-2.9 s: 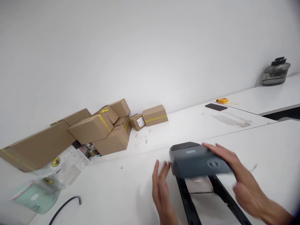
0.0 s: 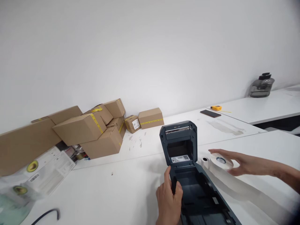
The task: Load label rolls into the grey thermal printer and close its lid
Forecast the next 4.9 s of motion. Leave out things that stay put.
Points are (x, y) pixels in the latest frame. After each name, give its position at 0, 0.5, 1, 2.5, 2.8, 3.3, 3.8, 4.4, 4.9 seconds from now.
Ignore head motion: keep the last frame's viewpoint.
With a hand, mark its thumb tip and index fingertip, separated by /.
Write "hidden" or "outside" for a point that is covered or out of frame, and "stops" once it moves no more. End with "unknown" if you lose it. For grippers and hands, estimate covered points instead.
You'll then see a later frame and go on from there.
grey thermal printer lid: (179, 142) (179, 142) (179, 142) (179, 142) (179, 142) (179, 142) (179, 142) (185, 147) (208, 209)
small white label roll: (205, 162) (204, 164) (209, 195) (195, 195) (196, 196) (197, 198) (199, 200) stops
left hand: (177, 181)/(170, 168) (177, 182)/(170, 169) (176, 181)/(171, 169) (180, 184)/(166, 168) (184, 186)/(161, 167) (183, 182)/(161, 166) (170, 174)/(166, 167) outside/(186, 193) unknown
right hand: (227, 165)/(211, 150) (209, 166)/(199, 164) (213, 181)/(204, 183) (194, 195)/(191, 188) unknown

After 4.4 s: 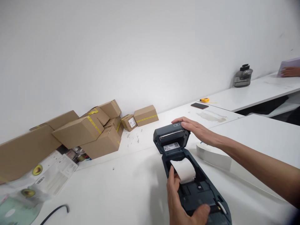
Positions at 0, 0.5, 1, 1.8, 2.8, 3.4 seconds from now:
grey thermal printer lid: (172, 136) (191, 181) (192, 186) (191, 186) (189, 176) (169, 134)
right hand: (181, 122)/(173, 125) (215, 198)/(199, 188) (220, 206)/(204, 195) (213, 203)/(201, 195) (233, 201)/(216, 177) (182, 118)/(174, 114)

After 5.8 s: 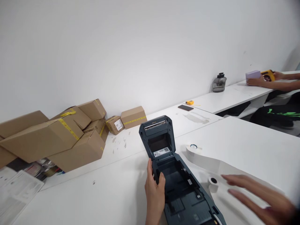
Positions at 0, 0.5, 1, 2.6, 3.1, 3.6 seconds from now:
grey thermal printer lid: (157, 136) (157, 136) (157, 136) (170, 146) (180, 186) (176, 183)
large white label roll: (194, 151) (194, 150) hidden (174, 180) hidden hidden
left hand: (160, 170)/(149, 160) (160, 170)/(149, 160) (159, 170)/(147, 160) (189, 218)/(156, 185) outside/(153, 206) (183, 223)/(163, 196)
right hand: (226, 195)/(219, 178) (206, 157)/(188, 145) unknown

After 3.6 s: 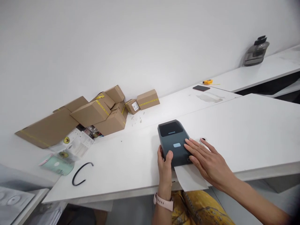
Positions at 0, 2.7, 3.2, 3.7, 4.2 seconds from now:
grey thermal printer lid: (176, 143) (182, 148) (176, 137) (170, 124) (163, 110)

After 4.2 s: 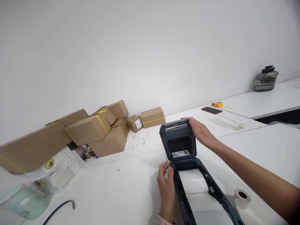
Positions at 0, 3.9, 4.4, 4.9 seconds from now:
small white label roll: (242, 199) (268, 193) (201, 195) (201, 196)
left hand: (170, 166)/(169, 163) (184, 190)/(174, 166) (183, 190)/(174, 167) (184, 187)/(174, 167)
right hand: (189, 117)/(180, 121) (255, 186)/(232, 178) (193, 194)/(188, 192) (194, 195)/(186, 195)

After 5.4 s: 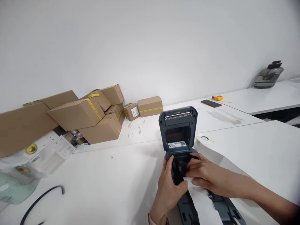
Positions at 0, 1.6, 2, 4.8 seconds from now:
grey thermal printer lid: (178, 128) (199, 174) (197, 190) (200, 167)
left hand: (183, 182)/(171, 156) (154, 173)/(150, 160) (194, 208)/(168, 183) unknown
right hand: (192, 181)/(184, 185) (231, 173)/(213, 171) (226, 202)/(217, 173) (234, 191)/(226, 162)

